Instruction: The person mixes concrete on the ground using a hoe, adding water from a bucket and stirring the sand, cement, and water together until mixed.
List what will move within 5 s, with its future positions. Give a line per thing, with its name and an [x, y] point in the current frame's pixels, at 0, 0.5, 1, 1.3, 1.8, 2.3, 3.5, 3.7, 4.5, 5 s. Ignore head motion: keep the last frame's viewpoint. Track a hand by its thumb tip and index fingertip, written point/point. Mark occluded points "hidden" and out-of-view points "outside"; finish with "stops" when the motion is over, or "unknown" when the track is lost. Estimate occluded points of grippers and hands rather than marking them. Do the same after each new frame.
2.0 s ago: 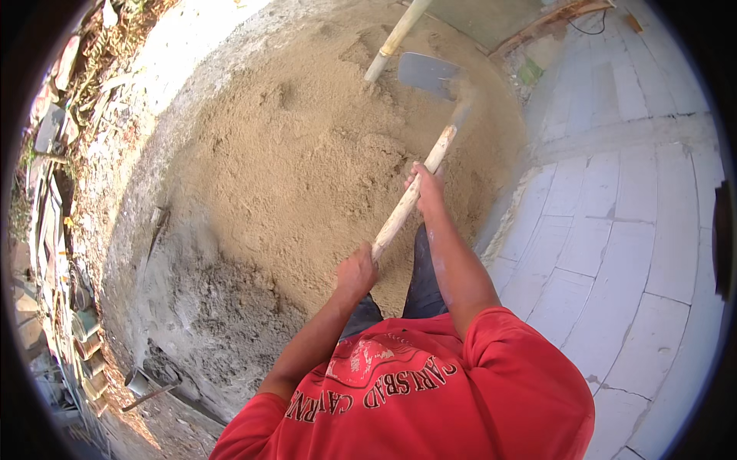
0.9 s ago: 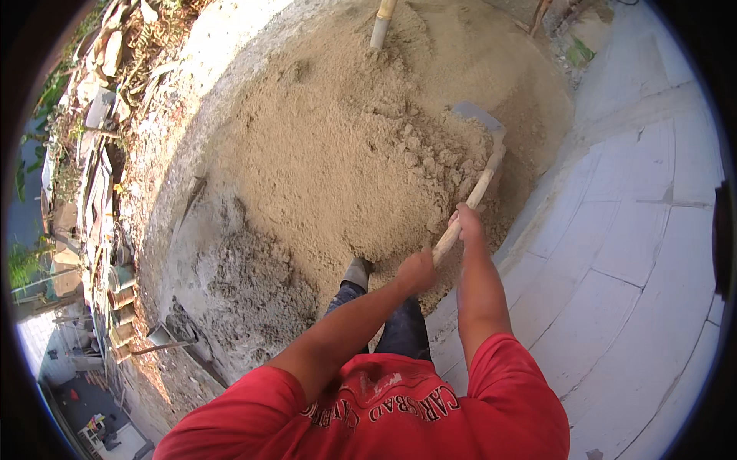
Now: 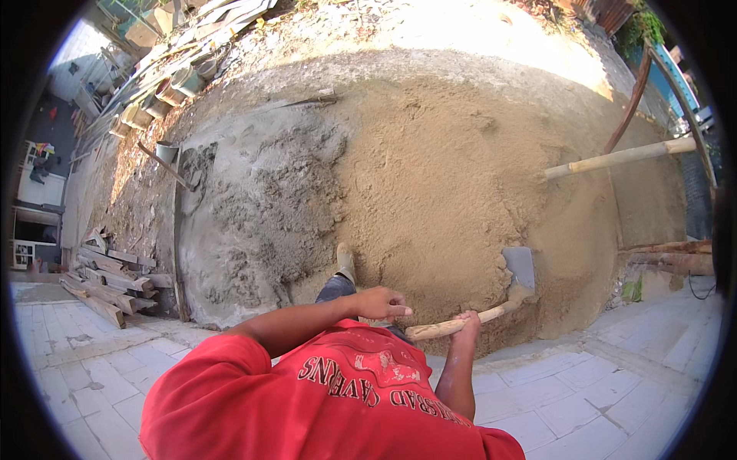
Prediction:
hoe with pale wooden handle: [486, 315] [522, 326] [541, 226] [452, 126] [319, 69] [275, 64] [258, 104] [248, 110] [225, 96] [224, 98]
left hand: [409, 314]/[397, 313] [240, 226]/[242, 230] [369, 161]/[368, 162] [328, 124]/[324, 131] [328, 54]/[332, 61] [275, 53]/[278, 56] [251, 93]/[253, 99] [245, 93]/[246, 100] [195, 92]/[201, 96] [159, 102]/[165, 109]
right hand: [468, 310]/[470, 316] [504, 308]/[505, 313] [489, 223]/[489, 230] [432, 114]/[435, 117] [318, 63]/[319, 70] [394, 35]/[398, 37] [293, 16]/[295, 18] [277, 29]/[279, 29] [203, 57]/[205, 57] [138, 118]/[139, 119]

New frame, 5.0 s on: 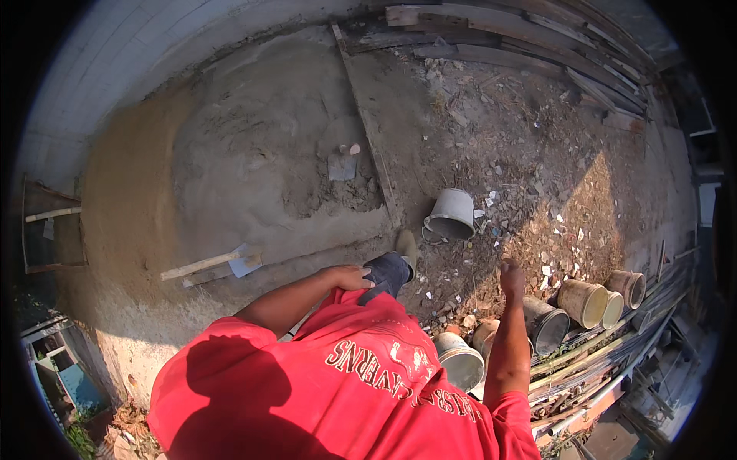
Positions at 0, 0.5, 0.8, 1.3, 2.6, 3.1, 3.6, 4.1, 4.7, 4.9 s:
gray bucket with wire handle: [451, 215] [451, 215] [454, 207] [431, 157] [423, 113] [422, 110] stops
small gray bucket: [412, 387] [412, 387] [412, 387] [412, 387] [412, 387] [412, 387] [412, 387] [412, 387] [416, 391] [419, 419]
left hand: [377, 286]/[373, 268] [427, 277]/[408, 257] [430, 256]/[413, 259] [436, 260]/[422, 267] [461, 286]/[461, 289] [564, 232]/[566, 228] [574, 280]/[572, 274] [555, 303]/[553, 294] [461, 378]/[460, 375] [424, 406]/[423, 409]
right hand: [505, 266]/[506, 264] [468, 247]/[469, 240] [466, 221]/[467, 215] [454, 139]/[457, 140] [468, 149]/[459, 149] [429, 198]/[427, 193] [513, 292]/[504, 289] [439, 338]/[434, 332] [405, 362]/[399, 354] [409, 386]/[403, 381]

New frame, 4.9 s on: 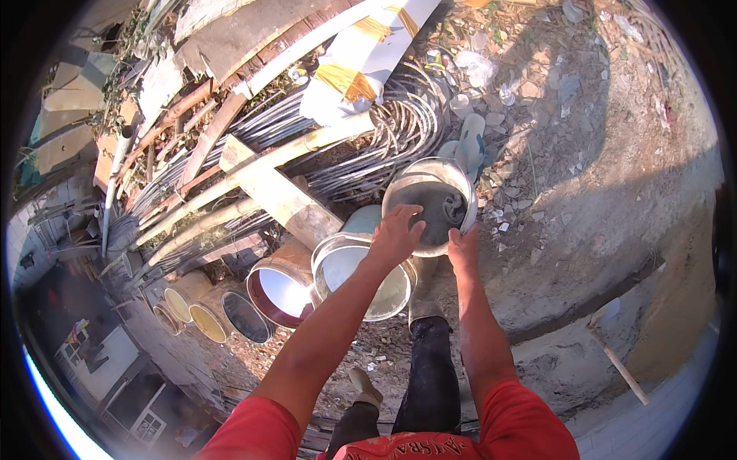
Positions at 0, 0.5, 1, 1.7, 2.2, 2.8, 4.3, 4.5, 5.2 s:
hoe with reddish-brown handle: [497, 437] [497, 437] [497, 437] [497, 437] [497, 437] [497, 437] [497, 437] [500, 437] [492, 423]
small gray bucket: [430, 207] [471, 230] [416, 299] [400, 275] [408, 305] [451, 414] [492, 453] [420, 407] [389, 402]
small dark rag: [454, 208] [469, 209] hidden hidden hidden hidden hidden hidden hidden
left hand: [423, 233]/[422, 212] [454, 240]/[451, 204] [306, 302]/[302, 286] [309, 400]/[306, 378] [266, 359]/[268, 353] [412, 433]/[413, 420] outside [491, 450]/[503, 444] [483, 438]/[488, 434]
right hand: [455, 231]/[464, 227] [499, 257]/[513, 250] [453, 299]/[466, 297] [365, 303]/[378, 301] [405, 369]/[411, 361] [439, 451]/[438, 448] outside [427, 458]/[420, 455] [449, 423]/[445, 422]

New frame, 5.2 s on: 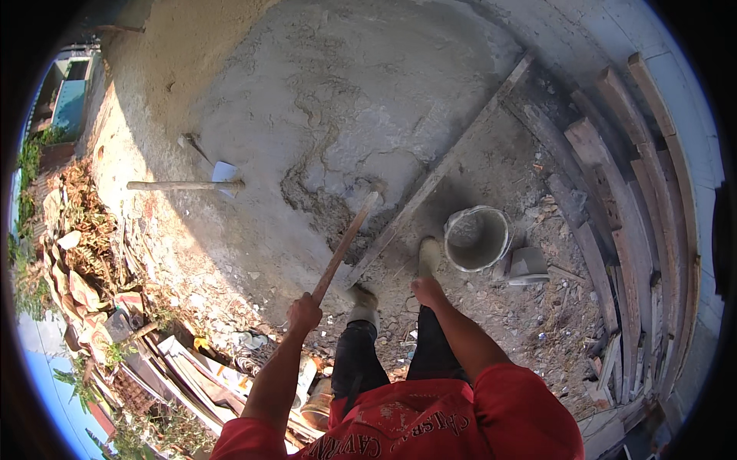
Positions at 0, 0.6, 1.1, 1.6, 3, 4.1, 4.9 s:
hoe with pale wooden handle: [193, 185] [193, 185] [193, 185] [193, 185] [276, 229] [317, 256] [312, 258]
hoe with reddish-brown handle: [346, 243] [343, 238] [152, 43] [206, 59] hidden hidden [191, 125]
left hand: [304, 312]/[298, 307] [310, 350]/[305, 350] [228, 163]/[230, 171] [199, 86]/[193, 92] [334, 278]/[335, 286] [397, 284]/[400, 288] [355, 301]/[360, 305]
right hand: [401, 288]/[406, 290] [313, 278]/[317, 278] [255, 181]/[263, 153] [441, 339]/[446, 339] [276, 236]/[284, 232] [330, 266]/[337, 259] [299, 263]/[307, 261]

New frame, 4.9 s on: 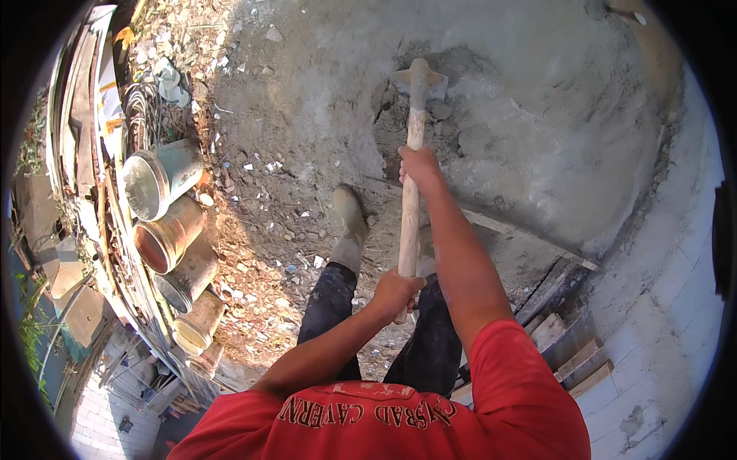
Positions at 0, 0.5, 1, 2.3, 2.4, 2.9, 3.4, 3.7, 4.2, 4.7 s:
hoe with pale wooden handle: [413, 161] [457, 126] [432, 176] [398, 165] [417, 167] [490, 194] [393, 172] [439, 187] [506, 200] [399, 151]
left hand: [424, 283]/[414, 283] [419, 259]/[410, 254] [454, 287]/[446, 289] [404, 287]/[394, 284] [433, 291]/[423, 285] [424, 302]/[422, 288] [391, 288]/[381, 282] [463, 296]/[451, 294] [421, 290]/[418, 277] [389, 272]/[380, 265]
right hand: [404, 149]/[408, 157] [439, 125]/[443, 130] [418, 165]/[421, 172] [387, 166]/[390, 174] [408, 173]/[410, 180] [466, 206]/[471, 203] [382, 169]/[385, 177] [420, 181]/[425, 187] [478, 204]/[484, 204] [389, 145]/[395, 150]

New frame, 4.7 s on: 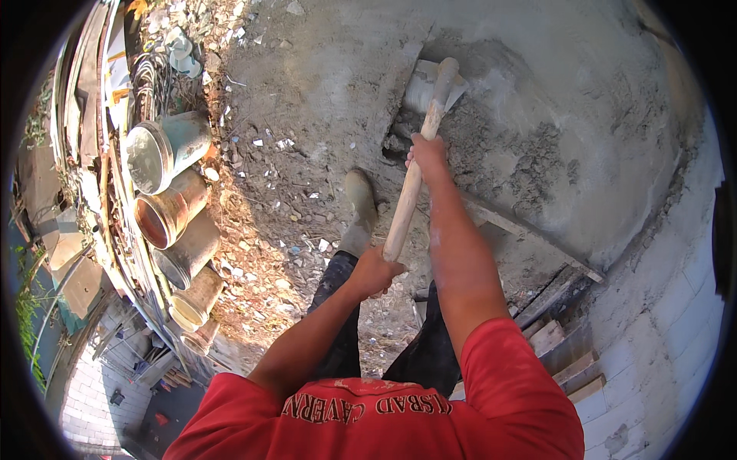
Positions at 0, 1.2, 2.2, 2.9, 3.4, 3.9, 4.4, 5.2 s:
hoe with pale wooden handle: [425, 140] [517, 187] [483, 178] [490, 199] [488, 137] [436, 155] [446, 174] [479, 158]
left hand: [404, 268]/[394, 259] [437, 286]/[428, 270] [409, 281]/[398, 271] [369, 187]/[373, 171] [321, 126]/[324, 109] [297, 228]/[290, 209] [370, 280]/[360, 272] [369, 234]/[361, 220]
right hand: [414, 134]/[420, 140] [502, 182]/[507, 179] [468, 169]/[464, 175] [483, 184]/[477, 185] [475, 117]/[470, 123] [421, 148]/[421, 157] [442, 169]/[439, 174] [467, 151]/[461, 158]

